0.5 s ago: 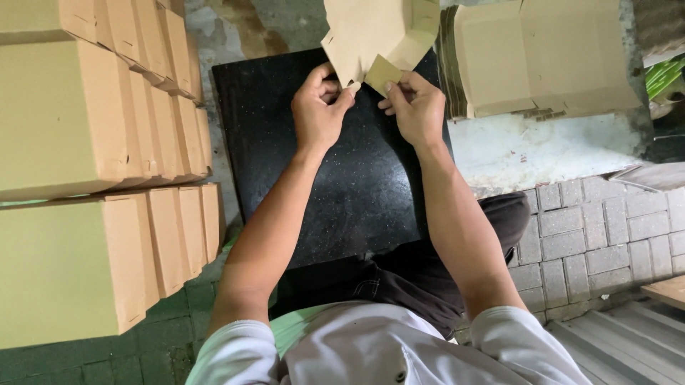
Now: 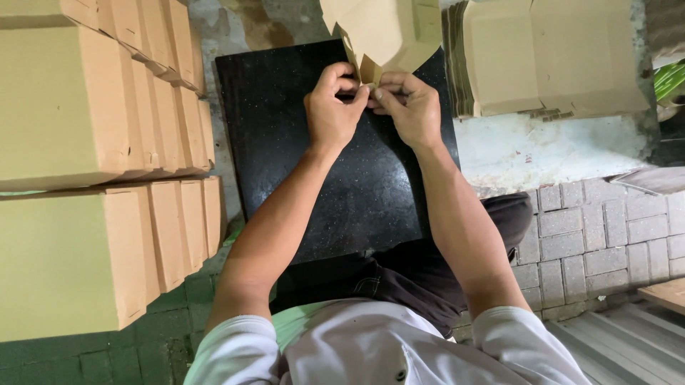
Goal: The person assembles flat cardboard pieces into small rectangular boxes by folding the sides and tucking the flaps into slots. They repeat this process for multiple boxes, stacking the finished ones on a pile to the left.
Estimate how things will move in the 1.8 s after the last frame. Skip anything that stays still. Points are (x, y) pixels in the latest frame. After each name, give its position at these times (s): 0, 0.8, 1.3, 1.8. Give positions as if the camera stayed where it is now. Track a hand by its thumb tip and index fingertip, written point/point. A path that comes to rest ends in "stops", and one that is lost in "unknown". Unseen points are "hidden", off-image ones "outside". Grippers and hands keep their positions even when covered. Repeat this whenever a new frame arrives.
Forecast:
partly folded cardboard box: (380, 32) (379, 31) (382, 52) (372, 61)
left hand: (367, 86)/(355, 72) (317, 69)/(317, 74) (320, 91)/(315, 89) (336, 75)/(321, 66)
right hand: (376, 93)/(378, 82) (418, 88)/(419, 80) (407, 76)/(432, 35) (396, 80)/(422, 41)

